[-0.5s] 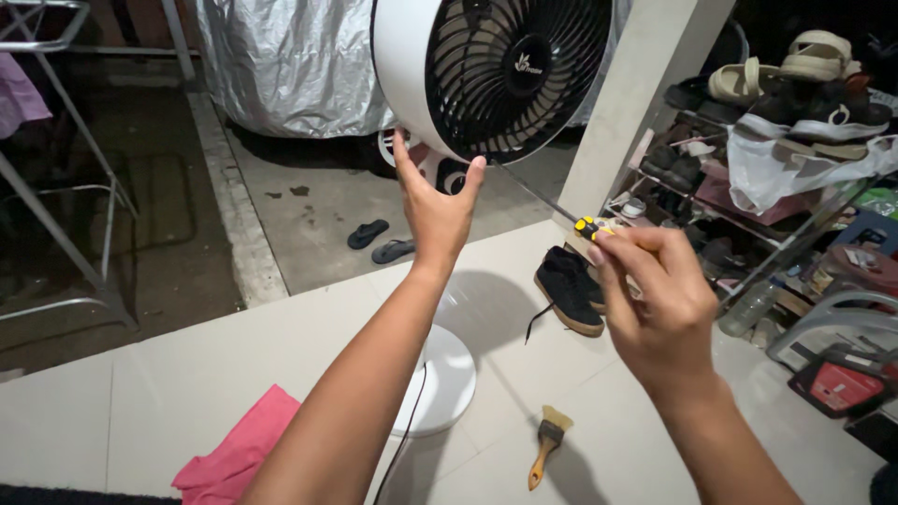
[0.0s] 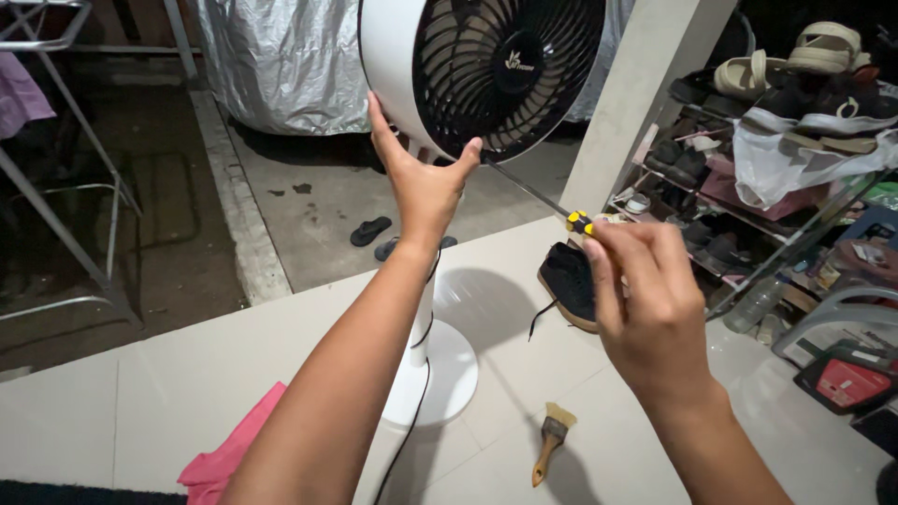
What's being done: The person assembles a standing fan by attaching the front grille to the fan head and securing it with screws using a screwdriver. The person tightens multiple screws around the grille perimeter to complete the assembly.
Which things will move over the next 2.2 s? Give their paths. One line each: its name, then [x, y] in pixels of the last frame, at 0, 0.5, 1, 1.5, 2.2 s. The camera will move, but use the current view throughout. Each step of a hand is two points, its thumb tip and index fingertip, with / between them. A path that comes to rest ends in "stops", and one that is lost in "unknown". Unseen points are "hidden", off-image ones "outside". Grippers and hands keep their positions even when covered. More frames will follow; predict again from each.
yellow and black screwdriver: [572, 219] [574, 223] [577, 227] [556, 351] outside
left hand: [477, 144]/[368, 93] [480, 147]/[371, 96] [482, 149]/[372, 99] [509, 285]/[527, 299] outside
right hand: [593, 247]/[599, 228] [592, 253]/[602, 232] [597, 251]/[608, 234] [576, 388]/[592, 383] [523, 323]/[479, 306]

